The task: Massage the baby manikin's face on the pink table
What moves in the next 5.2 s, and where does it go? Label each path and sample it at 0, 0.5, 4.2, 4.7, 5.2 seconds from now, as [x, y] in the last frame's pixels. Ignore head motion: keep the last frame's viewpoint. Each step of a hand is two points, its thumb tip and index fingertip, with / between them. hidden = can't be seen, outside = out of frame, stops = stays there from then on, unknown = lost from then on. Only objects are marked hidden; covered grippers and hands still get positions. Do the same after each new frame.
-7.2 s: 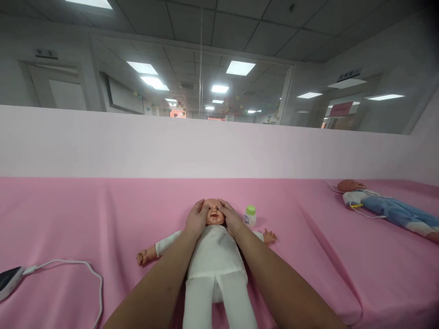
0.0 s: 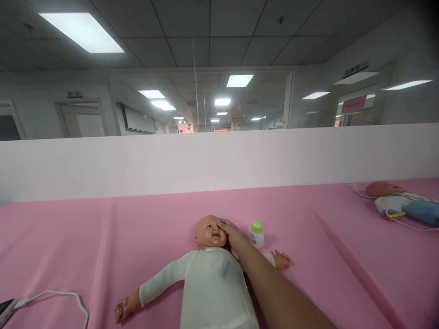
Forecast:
baby manikin in white outfit: [215, 288] [216, 290] [220, 305] [219, 306] [221, 294]
left hand: [231, 229]/[225, 210] [238, 235]/[237, 218] unknown

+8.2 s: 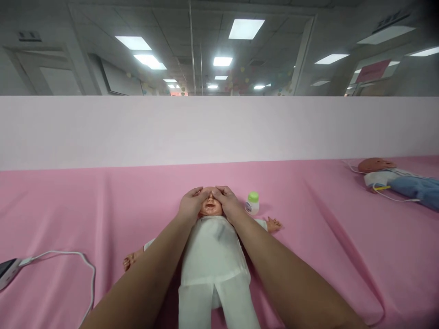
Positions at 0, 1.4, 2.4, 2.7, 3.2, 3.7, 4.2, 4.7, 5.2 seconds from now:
left hand: [210, 190]/[204, 188] [202, 193]/[201, 190] [203, 193]/[201, 189] [204, 192]/[202, 190] [201, 194]/[201, 190] [205, 193]/[202, 190] [205, 195]/[201, 190] [203, 192]/[203, 190] [207, 195]/[202, 190]

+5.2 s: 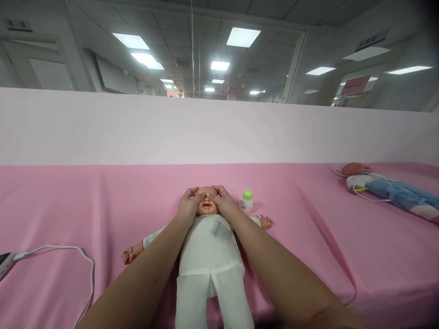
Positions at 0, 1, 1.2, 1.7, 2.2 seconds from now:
left hand: [204, 193]/[200, 189] [205, 209]/[197, 192] [202, 202]/[194, 188] stops
right hand: [208, 195]/[211, 187] [205, 208]/[216, 186] [201, 208]/[213, 185] [206, 202]/[212, 185] [208, 202]/[212, 187]

